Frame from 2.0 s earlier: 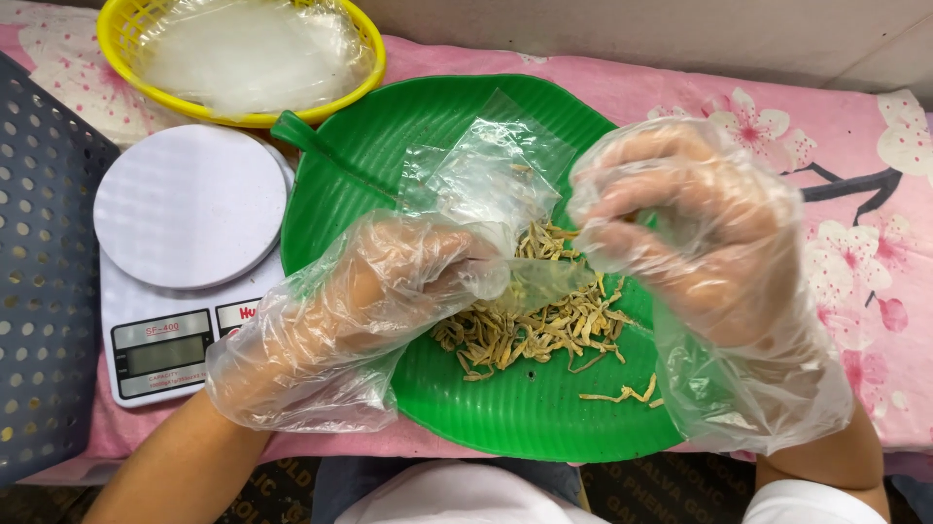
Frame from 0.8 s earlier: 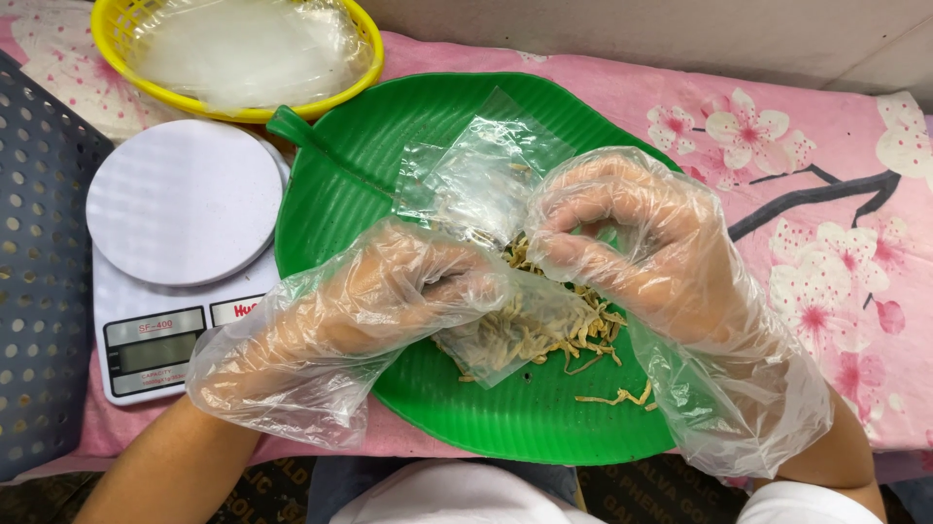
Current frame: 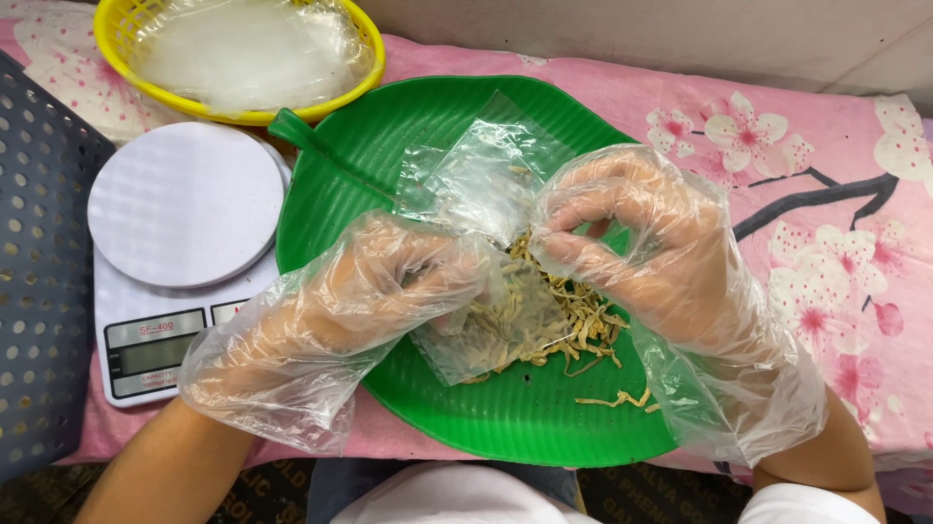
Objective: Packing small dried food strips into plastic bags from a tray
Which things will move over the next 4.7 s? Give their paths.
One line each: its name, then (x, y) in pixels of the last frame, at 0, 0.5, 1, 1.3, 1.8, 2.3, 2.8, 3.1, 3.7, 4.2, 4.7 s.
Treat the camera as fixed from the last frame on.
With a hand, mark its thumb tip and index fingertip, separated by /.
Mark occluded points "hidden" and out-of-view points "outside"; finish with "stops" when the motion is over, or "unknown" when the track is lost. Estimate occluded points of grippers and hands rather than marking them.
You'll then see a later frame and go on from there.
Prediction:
small clear plastic bag with dried strips: (493, 313) (486, 307) (480, 295) (487, 295) (498, 307) (499, 311) (501, 313) (501, 313) (498, 309) (499, 309) (496, 302)
pinch of dried food strips: hidden hidden (536, 228) (561, 207) (548, 227) (547, 230) (544, 231) (543, 230) (548, 231) (548, 232) (534, 226)
left hand: (480, 264)/(475, 310) (475, 250)/(471, 306) (465, 239)/(457, 289) (474, 249)/(463, 293) (488, 271)/(447, 313) (489, 278)/(479, 310) (489, 280)/(482, 312) (490, 275)/(450, 310) (489, 286)/(497, 289) (491, 282)/(496, 288) (487, 266)/(492, 278)
right hand: (546, 239)/(554, 233) (543, 241)/(543, 231) (555, 232)/(553, 215) (571, 219)/(575, 212) (555, 243)/(572, 227) (558, 246)/(568, 223) (559, 246)/(572, 225) (555, 245)/(568, 226) (564, 245)/(571, 224) (558, 244)/(573, 226) (542, 243)/(553, 233)

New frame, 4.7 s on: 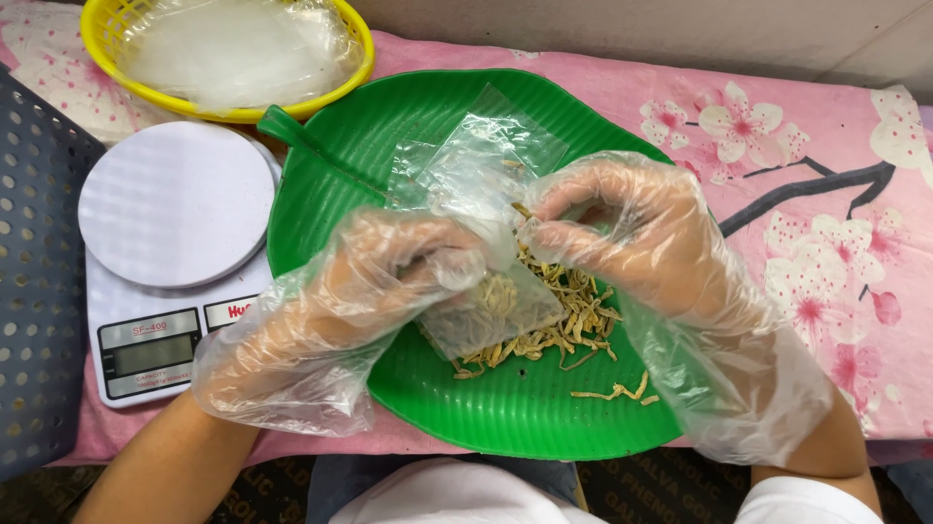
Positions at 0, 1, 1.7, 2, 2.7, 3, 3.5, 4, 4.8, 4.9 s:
small clear plastic bag with dried strips: (485, 295) (459, 270) (460, 266) (455, 262) (462, 271) (468, 278) (461, 267) stops
pinch of dried food strips: hidden hidden hidden (527, 223) (547, 195) (532, 212) hidden hidden hidden hidden
left hand: (475, 259)/(482, 272) (446, 215)/(454, 241) (447, 219)/(444, 252) (436, 210)/(458, 231) (455, 227)/(456, 256) (460, 236)/(468, 263) (445, 218)/(465, 239) stops
right hand: (531, 236)/(542, 226) (503, 272)/(534, 232) (525, 239)/(510, 210) (540, 227)/(526, 208) (550, 218)/(534, 191) (549, 214)/(546, 239) (569, 233)/(549, 218) (574, 256)/(585, 249) (558, 243)/(558, 249) (553, 238)/(550, 231)

